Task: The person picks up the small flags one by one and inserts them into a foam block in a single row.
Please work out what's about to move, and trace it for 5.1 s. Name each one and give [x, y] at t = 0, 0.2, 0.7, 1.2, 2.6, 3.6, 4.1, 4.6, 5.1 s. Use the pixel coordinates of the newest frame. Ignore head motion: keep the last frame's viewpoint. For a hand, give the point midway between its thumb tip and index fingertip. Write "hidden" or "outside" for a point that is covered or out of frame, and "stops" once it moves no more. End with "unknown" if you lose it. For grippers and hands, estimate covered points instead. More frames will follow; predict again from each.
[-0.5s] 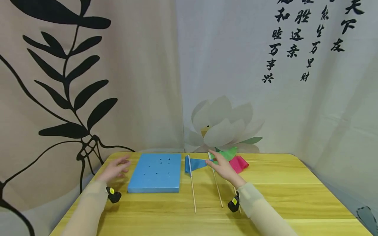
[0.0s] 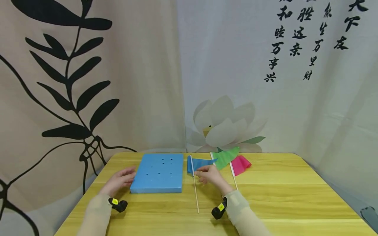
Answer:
small blue flag: [196, 165] [196, 165] [196, 165] [196, 165] [195, 164] [205, 129] [206, 127] [208, 121] [195, 122]
right hand: [192, 171] [190, 175] [190, 181] [191, 186] [191, 177] [196, 149] [191, 144] [186, 138] [172, 139]

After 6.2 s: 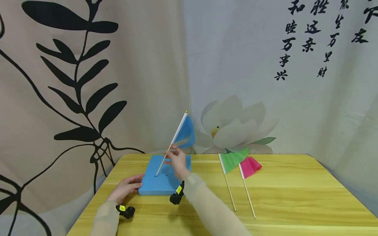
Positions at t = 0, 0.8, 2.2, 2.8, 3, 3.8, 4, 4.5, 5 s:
small blue flag: [183, 133] [171, 133] [168, 150] stops
right hand: [164, 149] [156, 153] [208, 160] [224, 177] [224, 181] [225, 189] [227, 188] [228, 182] [225, 179]

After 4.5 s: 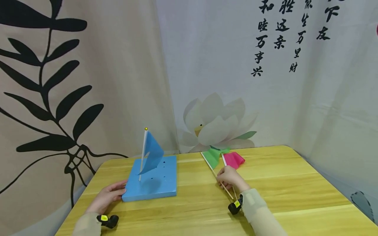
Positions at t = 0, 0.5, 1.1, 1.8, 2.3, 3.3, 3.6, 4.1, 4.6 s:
small green flag: [212, 158] [212, 158] [213, 153] [211, 133] [213, 122] [182, 129] [176, 128] [173, 131] [170, 132]
right hand: [213, 179] [210, 176] [209, 170] [208, 154] [207, 145] [166, 157] [159, 157] [156, 154] [156, 154]

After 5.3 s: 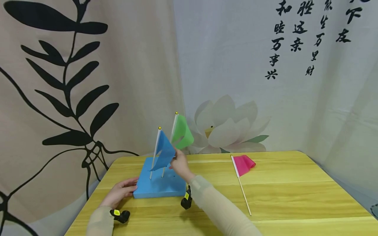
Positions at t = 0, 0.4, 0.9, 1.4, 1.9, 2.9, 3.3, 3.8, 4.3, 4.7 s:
right hand: [168, 153] [165, 158] [164, 163] [185, 154] [224, 158] [238, 184] [239, 186] [241, 185] [243, 182] [241, 178]

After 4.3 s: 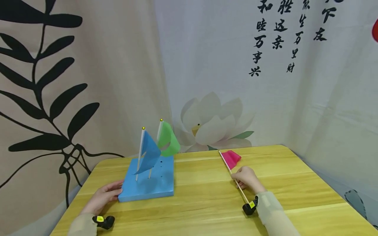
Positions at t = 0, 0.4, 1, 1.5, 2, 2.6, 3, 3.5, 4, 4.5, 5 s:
small pink flag: [230, 159] [230, 159] [229, 159] [225, 155] [224, 142] [225, 127] [221, 124] [208, 124] [192, 125] [179, 127] [182, 123]
right hand: [230, 179] [228, 174] [225, 175] [222, 170] [222, 158] [216, 147] [209, 144] [190, 149] [173, 152] [162, 156] [163, 148]

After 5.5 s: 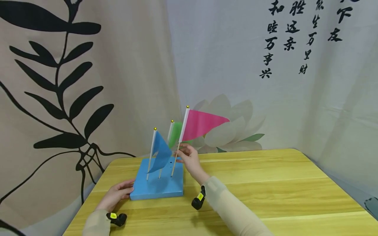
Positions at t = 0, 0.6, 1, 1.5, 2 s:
small pink flag: [194, 126] [189, 129] [184, 137] stops
right hand: [173, 148] [172, 151] [171, 154] [171, 156] [193, 154]

